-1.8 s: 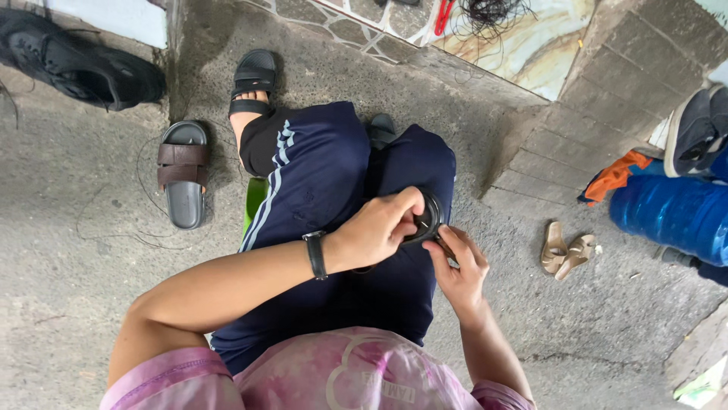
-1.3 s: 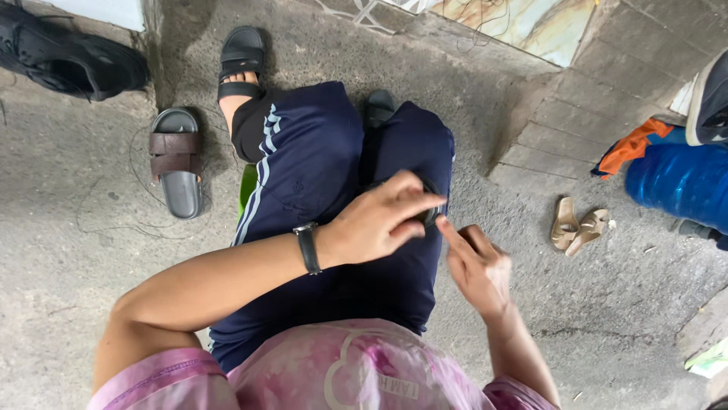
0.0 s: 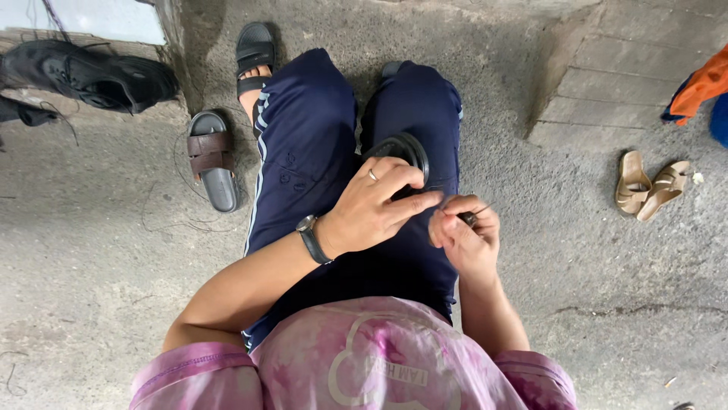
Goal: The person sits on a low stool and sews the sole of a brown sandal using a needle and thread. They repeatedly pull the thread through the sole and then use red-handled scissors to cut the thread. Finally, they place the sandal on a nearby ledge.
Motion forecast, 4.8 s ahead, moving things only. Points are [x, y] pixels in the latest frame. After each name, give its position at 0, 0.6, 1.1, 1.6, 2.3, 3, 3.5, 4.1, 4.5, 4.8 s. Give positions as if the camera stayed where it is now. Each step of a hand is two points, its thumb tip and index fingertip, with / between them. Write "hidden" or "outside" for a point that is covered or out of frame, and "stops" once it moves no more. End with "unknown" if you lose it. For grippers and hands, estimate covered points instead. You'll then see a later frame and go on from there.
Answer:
brown sandal with black sole: [398, 159] [395, 169] [377, 179] [387, 175] [389, 174] [397, 169] [404, 162] [428, 164] [429, 164] [381, 157]
sewing awl with dark handle: [465, 219] [455, 213] [674, 294] [468, 215] [467, 200] [465, 183] [455, 180] [472, 181] [482, 185] [468, 190]
black sewing thread: [438, 194] [416, 199] [469, 190] [419, 192] [330, 172] [299, 164] hidden hidden hidden hidden
left hand: [423, 198]/[440, 196] [402, 186]/[389, 180] [278, 67]/[272, 63] [385, 169]/[394, 183] [230, 97]/[207, 63] [410, 201]/[402, 125] [420, 198]/[417, 128] [434, 196]/[433, 133] [435, 197]/[433, 134] [413, 205]/[410, 205]
right hand: [445, 218]/[442, 215] [431, 205]/[432, 201] [724, 312]/[719, 296] [435, 209]/[431, 202] [481, 203]/[475, 195] [463, 183]/[428, 173] [450, 192]/[436, 166] [465, 184]/[471, 166] [470, 190]/[480, 166] [455, 187]/[463, 169]

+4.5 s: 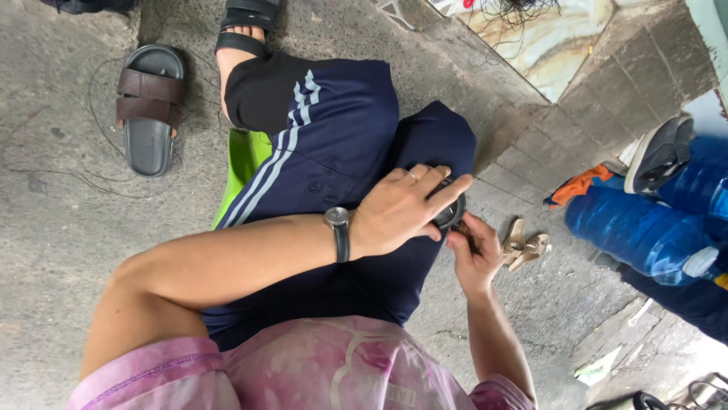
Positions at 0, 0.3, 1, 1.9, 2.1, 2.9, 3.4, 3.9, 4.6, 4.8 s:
brown sandal with black sole: [444, 207] [427, 194] [449, 206] [444, 209] [445, 208] [475, 215] [494, 221] [483, 221] stops
sewing awl with dark handle: [464, 232] [465, 238] [471, 243] [457, 261] [453, 270] [443, 251] [456, 248] [451, 246] [472, 246] [470, 251]
left hand: [434, 237]/[459, 183] [445, 250]/[440, 248] [432, 224]/[440, 208] [421, 236]/[451, 205] [421, 236]/[449, 205] [446, 251]/[434, 246] [445, 238]/[442, 236] [427, 232]/[429, 210] [393, 214]/[410, 167] [446, 229]/[442, 248]
right hand: [452, 233]/[466, 215] [454, 232]/[465, 218] [463, 245]/[455, 227] [423, 255]/[452, 240] [420, 261]/[444, 242] [441, 234]/[435, 231] [434, 233]/[436, 230] [436, 240]/[436, 242] [446, 262]/[475, 203] [446, 242]/[442, 232]

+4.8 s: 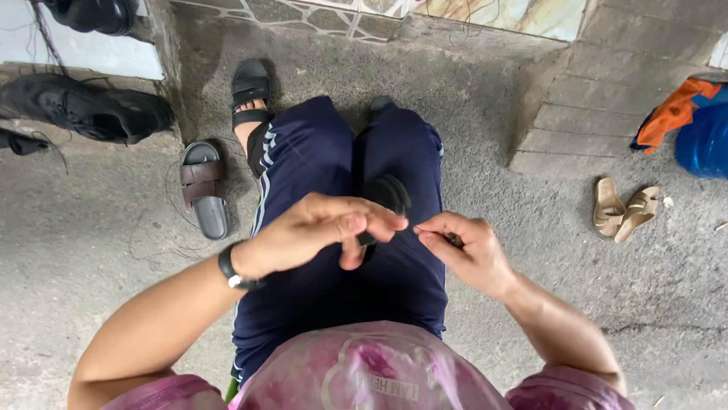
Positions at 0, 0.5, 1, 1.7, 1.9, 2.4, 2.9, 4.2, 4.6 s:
brown sandal with black sole: [383, 203] [383, 215] [376, 212] [394, 208] [402, 204] [401, 198] [419, 204] [406, 212] [408, 211]
sewing awl with dark handle: [453, 238] [446, 232] [443, 217] [456, 215] [456, 214] [435, 207] [468, 213] [470, 219] [501, 226]
black sewing thread: [411, 228] [404, 223] [284, 186] hidden hidden hidden hidden hidden [457, 215]
left hand: [369, 226]/[384, 243] [390, 227]/[368, 199] [371, 220]/[357, 154] [404, 235]/[401, 175] [412, 232]/[405, 174] [417, 230]/[406, 174] [428, 233]/[422, 177] [414, 223]/[411, 193] [417, 231]/[420, 189]
right hand: [425, 236]/[418, 227] [417, 229]/[413, 223] [438, 229]/[420, 210] [457, 220]/[423, 204] [457, 222]/[427, 200] [432, 217]/[422, 196] [459, 219]/[463, 199] [468, 224]/[434, 206] [506, 241]/[470, 220]

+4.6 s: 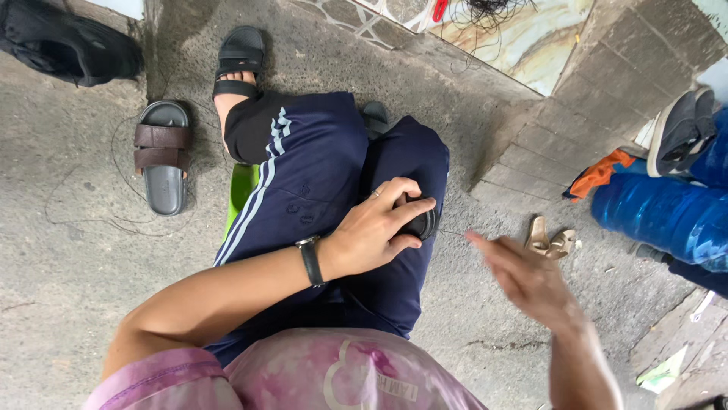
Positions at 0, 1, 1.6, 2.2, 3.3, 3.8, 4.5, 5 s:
brown sandal with black sole: [415, 222] [434, 210] [408, 219] [394, 224] [394, 224] [400, 219] [409, 217] [429, 219]
sewing awl with dark handle: [491, 249] [490, 240] [514, 260] [495, 233] [450, 232] [457, 227] [455, 228] [461, 223]
black sewing thread: [452, 232] [463, 225] [455, 246] [442, 225] [361, 195] [438, 255] [433, 255] [441, 247]
left hand: [418, 242]/[432, 204] [438, 240]/[444, 189] [418, 232]/[393, 223] [382, 213]/[383, 173] [344, 166]/[338, 128] [407, 250]/[410, 188] [420, 242]/[420, 190] [433, 242]/[433, 192]
right hand: [491, 264]/[465, 240] [472, 234]/[469, 225] [485, 262]/[483, 249] [479, 231]/[505, 190] [454, 243]/[438, 211] [461, 233]/[433, 220] [453, 239]/[429, 214] [449, 229]/[445, 211]

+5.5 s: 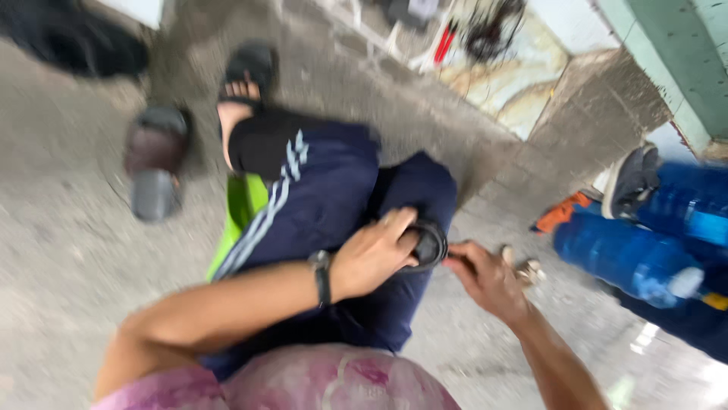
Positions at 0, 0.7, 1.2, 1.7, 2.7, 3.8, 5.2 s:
brown sandal with black sole: [421, 245] [409, 254] [406, 260] [408, 260] [408, 268] [410, 271] [409, 276]
sewing awl with dark handle: [462, 261] [449, 268] [461, 270] [467, 289] [480, 330] [437, 301] [463, 319]
left hand: [416, 269]/[417, 243] [403, 270]/[397, 254] [400, 256]/[404, 238] [411, 290]/[418, 223] [406, 284]/[404, 263] [398, 291]/[374, 298] [408, 276]/[413, 286]
right hand: [450, 263]/[452, 249] [438, 281]/[442, 259] [458, 284]/[436, 250] [460, 317]/[434, 291] [465, 314]/[462, 306] [444, 297]/[437, 297] [436, 313]/[432, 307]

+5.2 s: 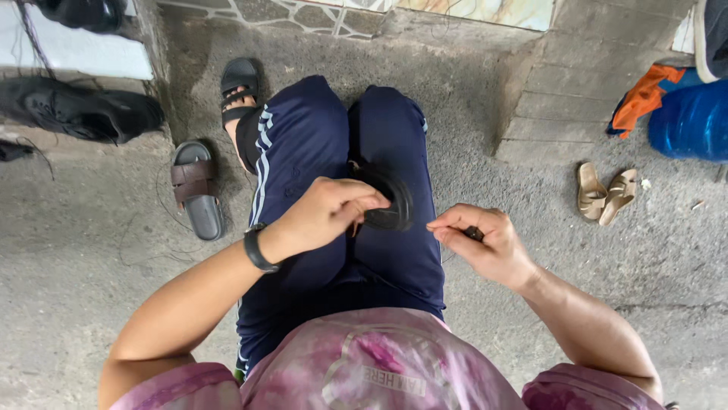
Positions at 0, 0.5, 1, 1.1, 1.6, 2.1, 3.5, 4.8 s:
brown sandal with black sole: [383, 202] [386, 205] [396, 205] [395, 204] [407, 203] [415, 200] [401, 196] [384, 203]
sewing awl with dark handle: [471, 233] [474, 221] [457, 217] [458, 216] [460, 220] [455, 213] [512, 212] [494, 234]
black sewing thread: [417, 225] hidden hidden hidden [437, 191] hidden [463, 209] [437, 233]
left hand: [383, 202]/[395, 211] [365, 206]/[343, 182] [407, 237]/[403, 170] [408, 235]/[406, 171] [419, 235]/[415, 179] [429, 233]/[424, 176] [403, 208]/[407, 195] [343, 194]/[353, 194]
right hand: [440, 236]/[433, 230] [454, 221]/[445, 206] [450, 226]/[427, 208] [453, 224]/[427, 206] [453, 231]/[436, 206] [445, 219]/[450, 198] [517, 216]/[489, 196] [466, 241]/[454, 242]

